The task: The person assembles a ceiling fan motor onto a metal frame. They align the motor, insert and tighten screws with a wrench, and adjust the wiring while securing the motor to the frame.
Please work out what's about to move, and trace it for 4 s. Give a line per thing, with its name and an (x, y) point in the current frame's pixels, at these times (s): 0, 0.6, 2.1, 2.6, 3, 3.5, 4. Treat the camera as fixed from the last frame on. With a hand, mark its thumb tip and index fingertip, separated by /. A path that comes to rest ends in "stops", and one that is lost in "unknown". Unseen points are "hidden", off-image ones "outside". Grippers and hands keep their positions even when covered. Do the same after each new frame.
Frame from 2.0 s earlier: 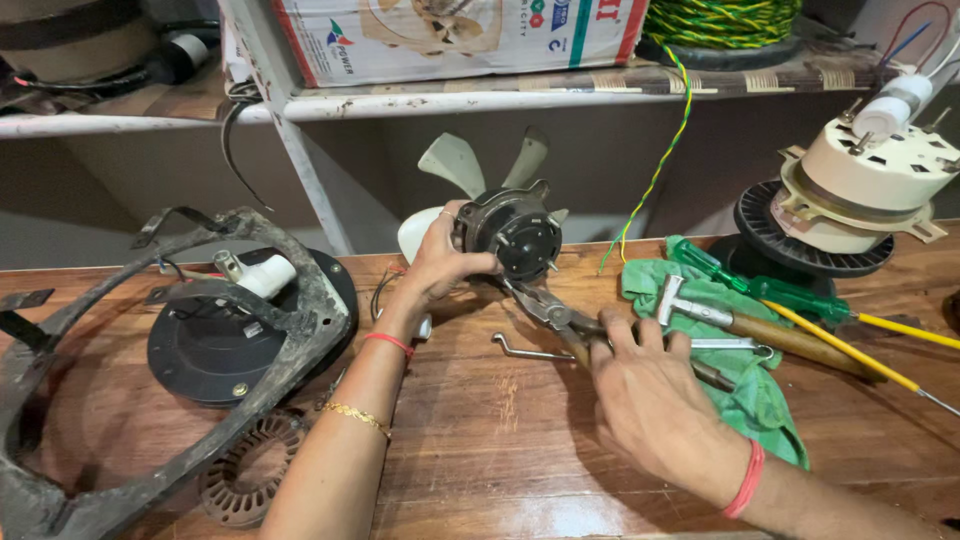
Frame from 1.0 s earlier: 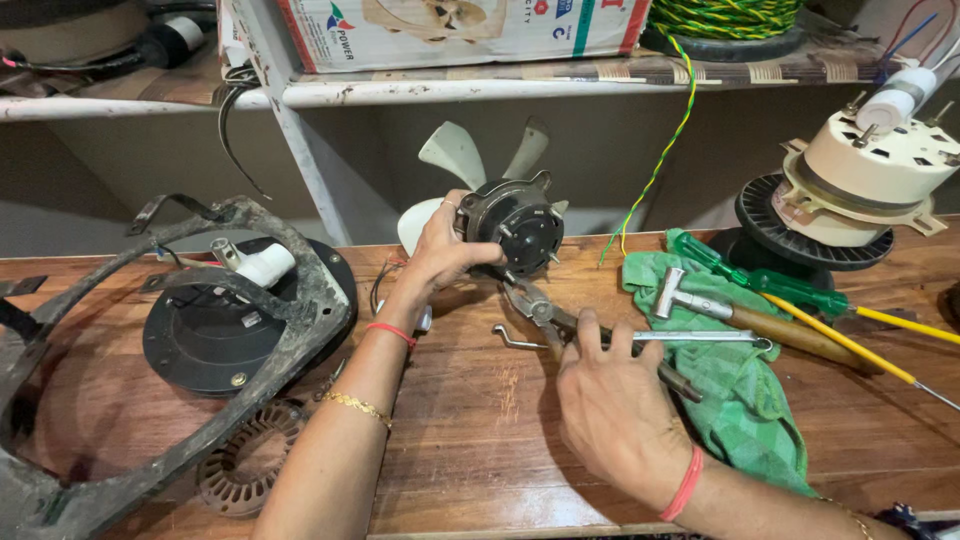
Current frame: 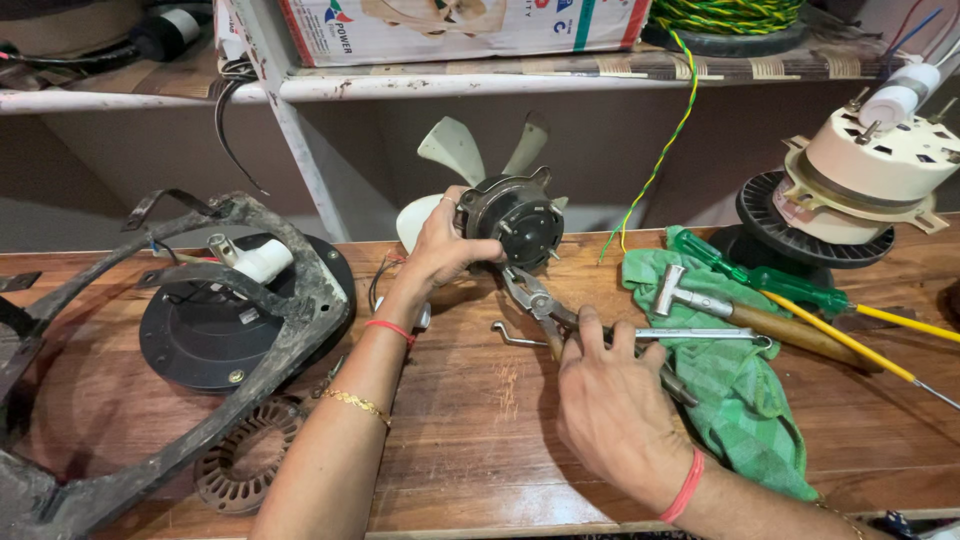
black fan motor with white blades: (514, 224) (511, 225) (513, 223) (528, 219) (536, 229) (530, 233) (519, 228)
dark-handled pliers: (559, 321) (558, 319) (700, 301) (743, 281) stops
left hand: (496, 254)/(477, 204) (499, 253)/(480, 203) (501, 250)/(480, 196) (536, 265)/(502, 190) (531, 279)/(521, 194) (522, 287)/(512, 198) (517, 273)/(495, 194)
right hand: (574, 404)/(583, 347) (581, 392)/(594, 363) (740, 366)/(725, 334) (710, 299)/(746, 271) (652, 117)/(626, 129) (638, 120)/(607, 147) (566, 293)/(569, 289)

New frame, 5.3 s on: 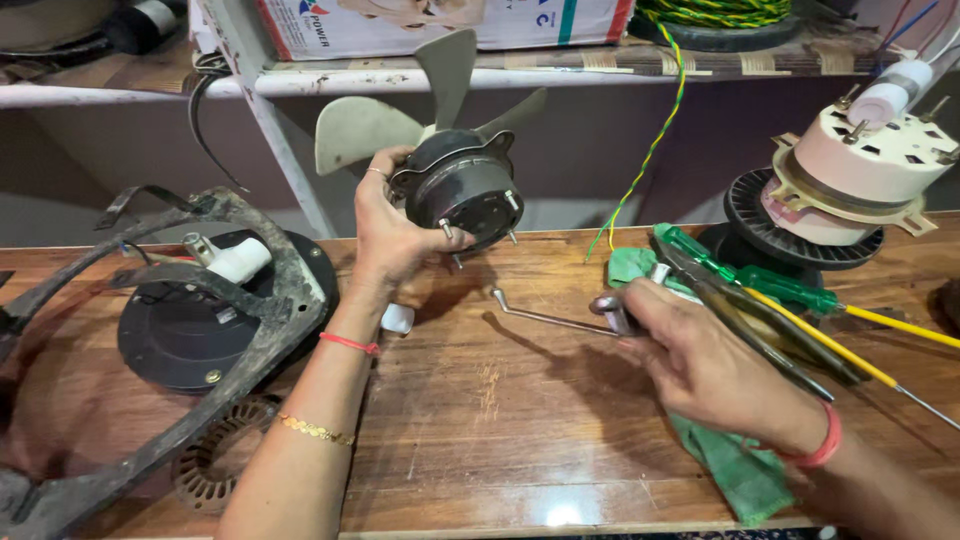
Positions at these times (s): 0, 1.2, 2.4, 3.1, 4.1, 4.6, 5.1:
black fan motor with white blades: (459, 186) (516, 235) (506, 242) (523, 258) (545, 254) stops
square grey metal fan frame: (135, 349) (135, 349) (135, 349) (135, 349) (135, 349) (135, 349) (121, 324)
thin offset ring wrench: (570, 322) hidden (822, 314) stops
thick silver ring wrench: (630, 315) hidden (793, 320) stops
white cylindrical capacitor with wires: (398, 318) (391, 291) stops
left hand: (469, 238)/(423, 157) (515, 286)/(497, 194) (476, 223)/(494, 220) (502, 223)/(520, 224) (467, 239)/(431, 201) (306, 284)/(216, 238) (229, 251)/(123, 276)
right hand: (644, 350)/(635, 330) (735, 304)/(742, 250) (619, 257)/(610, 251) (609, 272)/(602, 246) (597, 287)/(600, 263) (614, 280)/(611, 257) (612, 269)/(608, 246)

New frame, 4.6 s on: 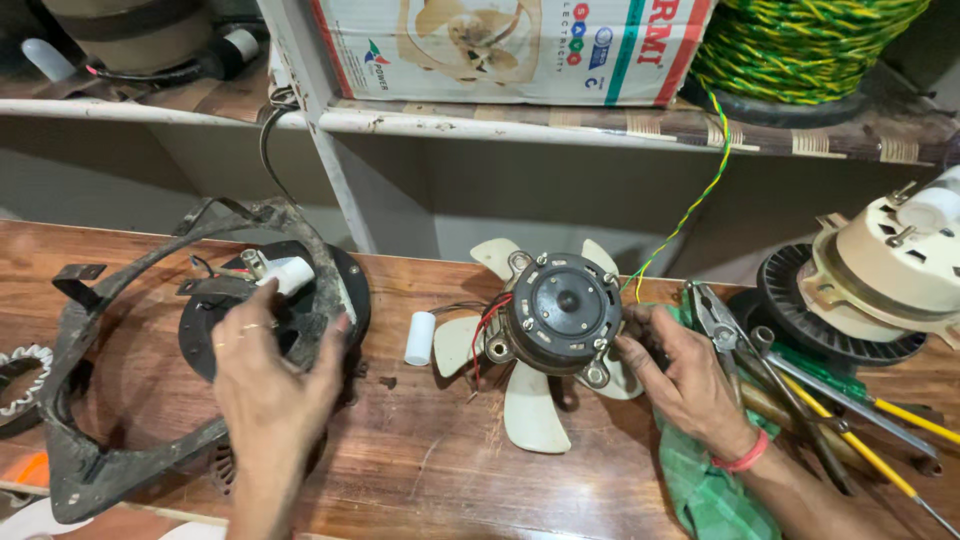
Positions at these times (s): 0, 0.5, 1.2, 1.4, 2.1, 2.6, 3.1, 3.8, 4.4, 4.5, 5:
square grey metal fan frame: (195, 353) (186, 336) (186, 349) (187, 344) (153, 315) (313, 320) (534, 325) (544, 345) (556, 341) (554, 350) (555, 361)
left hand: (340, 320)/(270, 278) (280, 283)/(193, 296) (280, 286)/(254, 306) (271, 279)/(247, 300) (292, 309)/(259, 348) (502, 406)/(459, 446) (709, 440)/(669, 437) (687, 419)/(655, 415) (676, 421)/(649, 419) (674, 423)/(649, 421) (673, 458)/(647, 434)
right hand: (627, 344)/(628, 319) (625, 334)/(625, 309) (620, 338)/(618, 316) (623, 338)/(623, 317) (627, 338)/(625, 316) (672, 345)/(664, 309) (694, 336)/(694, 314) (668, 332)/(677, 334) (656, 351)/(706, 300) (653, 358)/(702, 302) (647, 376)/(679, 330)

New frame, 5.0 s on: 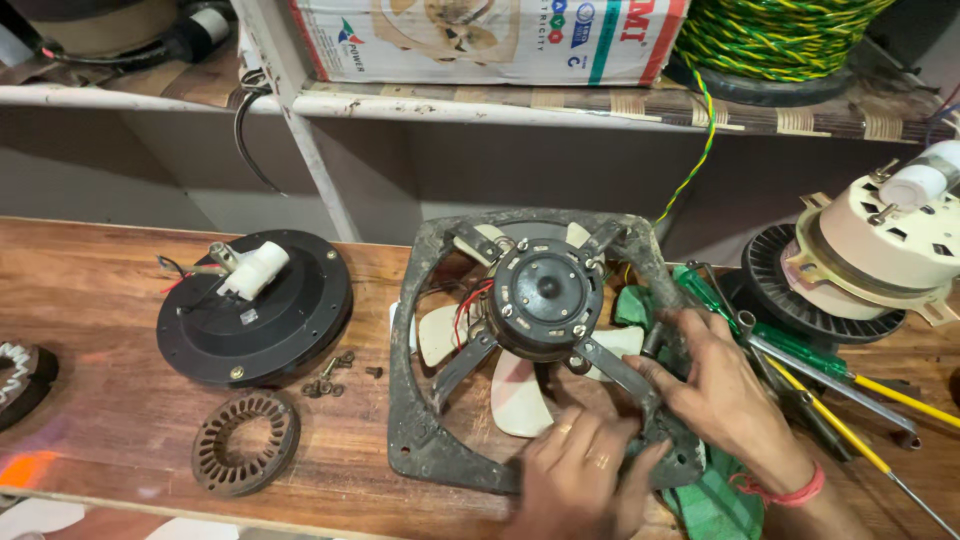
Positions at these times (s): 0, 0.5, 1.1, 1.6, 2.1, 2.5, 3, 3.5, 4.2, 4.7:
black fan motor with white blades: (546, 299) (546, 299) (536, 307) (537, 301) (538, 300) (536, 302) (540, 302) (539, 304) (538, 305) (521, 322)
left hand: (658, 445)/(632, 422) (481, 342)/(465, 321) (462, 338)/(469, 339) (444, 309)/(443, 283) (428, 297)/(444, 237) (427, 271)/(426, 271) (442, 346)/(463, 283) (416, 355)/(421, 309) (417, 341)/(449, 272) (411, 346)/(407, 315)
right hand: (633, 363)/(665, 315) (619, 353)/(645, 281) (524, 370)/(520, 241) (521, 365)/(519, 246) (520, 367)/(517, 247) (518, 366)/(516, 245) (520, 365)/(520, 248) (519, 367)/(522, 250) (529, 382)/(524, 268) (472, 320)/(473, 215)

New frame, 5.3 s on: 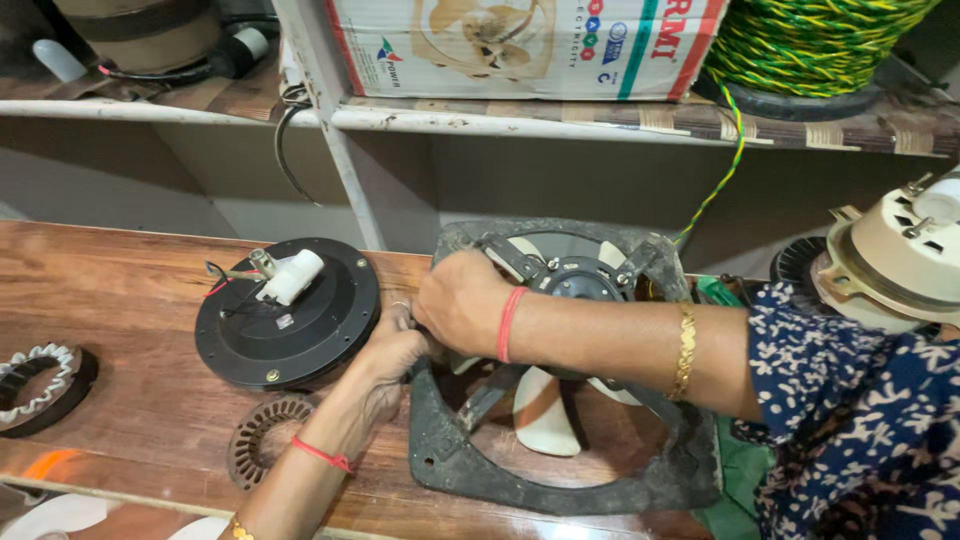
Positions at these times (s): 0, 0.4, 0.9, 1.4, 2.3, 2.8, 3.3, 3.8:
white cylindrical capacitor with wires: (452, 348) (452, 348) (452, 348) (452, 348) (452, 348) (449, 378) (461, 383) (383, 327)
left hand: (445, 349)/(447, 311) (437, 313)/(450, 325) (440, 325)/(437, 314) (441, 324)/(443, 317) (431, 319)/(442, 304) (411, 316)/(435, 321) (428, 350)/(438, 330) (418, 355)/(408, 318)
right hand: (443, 321)/(451, 315) (484, 327)/(484, 324) (488, 328)/(485, 323) (477, 323)/(474, 314) (441, 315)/(442, 330) (436, 342)/(453, 338) (442, 369)/(453, 371) (425, 288)/(440, 303)

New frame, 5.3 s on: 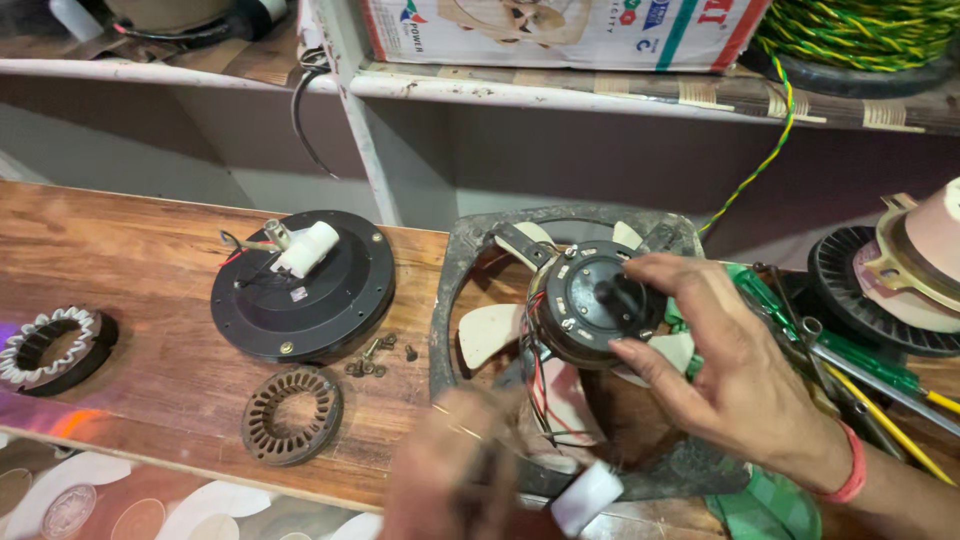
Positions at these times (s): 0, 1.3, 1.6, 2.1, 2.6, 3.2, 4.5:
black fan motor with white blades: (597, 303) (579, 303) (574, 304) (564, 301) (562, 306) (562, 323) (565, 321)
square grey metal fan frame: (582, 351) (574, 354) (573, 355) (575, 364) (571, 370) (565, 375) (568, 381)
white cylindrical capacitor with wires: (585, 498) (547, 527) stops
left hand: (510, 436)/(515, 390) (503, 360)/(523, 340) (518, 367)/(526, 340) (502, 364)/(513, 348) (496, 363)/(508, 345) (486, 363)/(503, 348) (510, 370)/(508, 353)
right hand: (619, 353)/(632, 270) (552, 377)/(528, 250) (562, 374)/(524, 259) (568, 364)/(515, 262) (573, 368)/(517, 269) (572, 384)/(520, 276) (562, 384)/(526, 271)

